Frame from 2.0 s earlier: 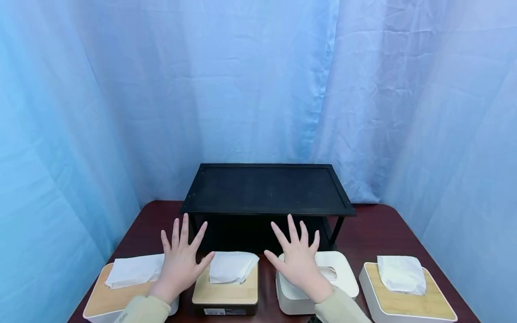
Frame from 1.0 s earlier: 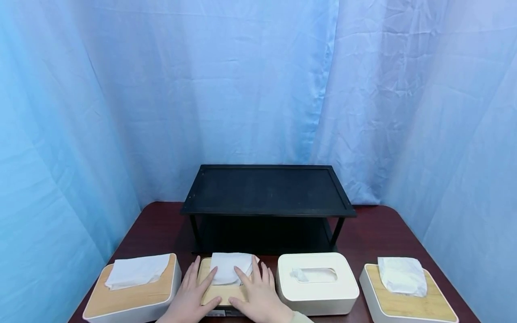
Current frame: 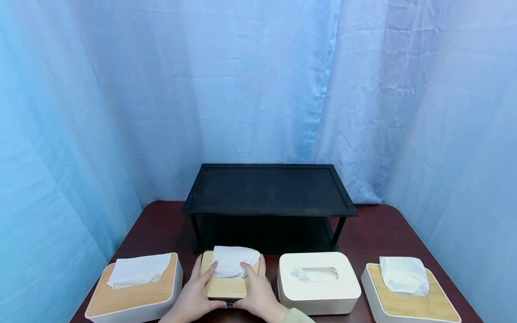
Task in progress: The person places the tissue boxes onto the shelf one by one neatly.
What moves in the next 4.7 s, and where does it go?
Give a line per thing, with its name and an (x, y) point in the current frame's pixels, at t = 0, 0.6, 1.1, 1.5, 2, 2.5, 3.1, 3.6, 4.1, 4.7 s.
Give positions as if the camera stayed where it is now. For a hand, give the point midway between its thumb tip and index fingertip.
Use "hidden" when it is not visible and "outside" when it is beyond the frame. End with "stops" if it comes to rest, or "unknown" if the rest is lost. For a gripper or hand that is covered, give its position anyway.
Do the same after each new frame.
black tissue box with wooden lid: (230, 279) (230, 257) (230, 255) (230, 248) (230, 241) (230, 240) (230, 240) (230, 240) (232, 230) (233, 227)
left hand: (227, 278) (229, 260) (229, 258) (227, 251) (226, 244) (223, 247) (226, 263) (230, 270) (232, 252) (233, 246)
right hand: (242, 283) (244, 262) (243, 261) (246, 252) (252, 246) (250, 247) (239, 273) (240, 275) (246, 257) (249, 249)

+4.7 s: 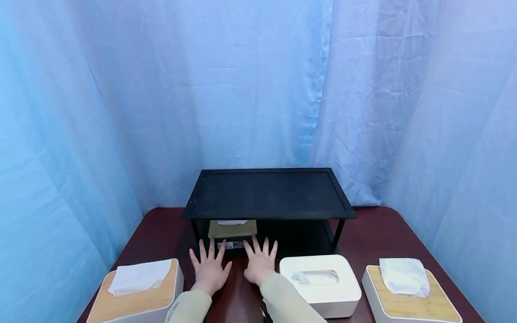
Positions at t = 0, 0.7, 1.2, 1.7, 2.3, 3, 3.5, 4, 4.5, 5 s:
all-white tissue box: (319, 285) (319, 285) (319, 285) (319, 285) (319, 285) (319, 286) (320, 285) (316, 282) (302, 262) (299, 256)
right hand: (250, 254) (247, 247) (257, 249) (283, 258) (332, 251) (339, 278) (339, 281) (336, 277) (321, 261) (318, 254)

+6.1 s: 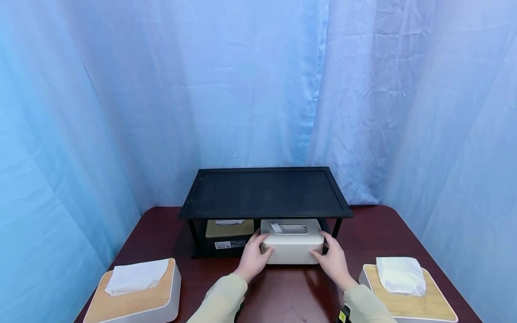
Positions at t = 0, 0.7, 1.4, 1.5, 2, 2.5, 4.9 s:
left hand: (275, 240) (280, 263) (279, 252) (279, 250) (280, 244) (278, 250) unknown
right hand: (319, 239) (310, 263) (305, 252) (304, 251) (302, 246) (302, 251) (267, 253)

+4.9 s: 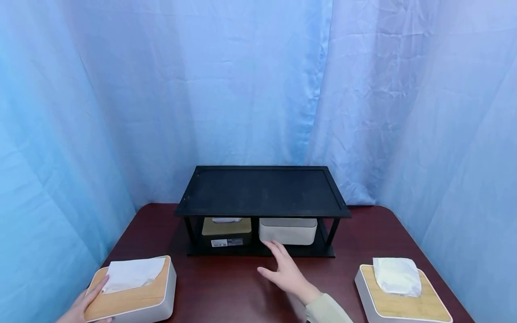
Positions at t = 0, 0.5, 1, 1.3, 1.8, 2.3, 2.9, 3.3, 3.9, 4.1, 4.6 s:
rectangular white tissue box with orange wood lid: hidden hidden hidden (159, 284) (186, 280) (202, 276) (217, 276) (224, 275) (232, 274) (234, 273) (234, 254)
right hand: (264, 252) (227, 259) (211, 276) (210, 280) (212, 282) (225, 280) (240, 277) (248, 276) (256, 275) (259, 274) (260, 262)

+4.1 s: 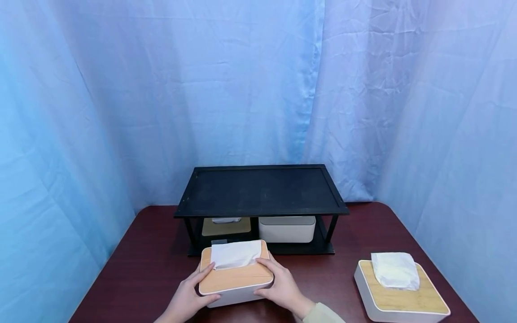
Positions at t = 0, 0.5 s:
rectangular white tissue box with orange wood lid: (235, 273) (234, 253)
left hand: (224, 275) (221, 264)
right hand: (259, 273) (260, 260)

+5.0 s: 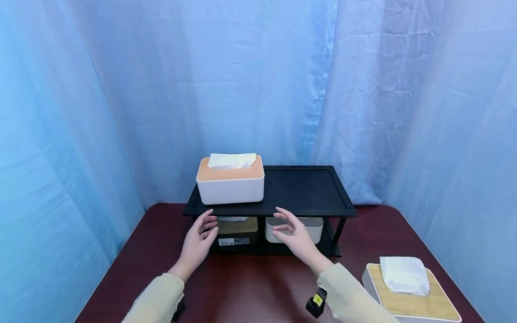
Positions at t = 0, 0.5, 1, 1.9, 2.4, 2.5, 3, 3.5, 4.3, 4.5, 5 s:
square white tissue box with bamboo lid: (410, 293) (410, 293) (410, 293) (410, 292) (409, 292) (407, 292) (380, 287) (360, 283) (330, 277) (321, 276) (307, 275)

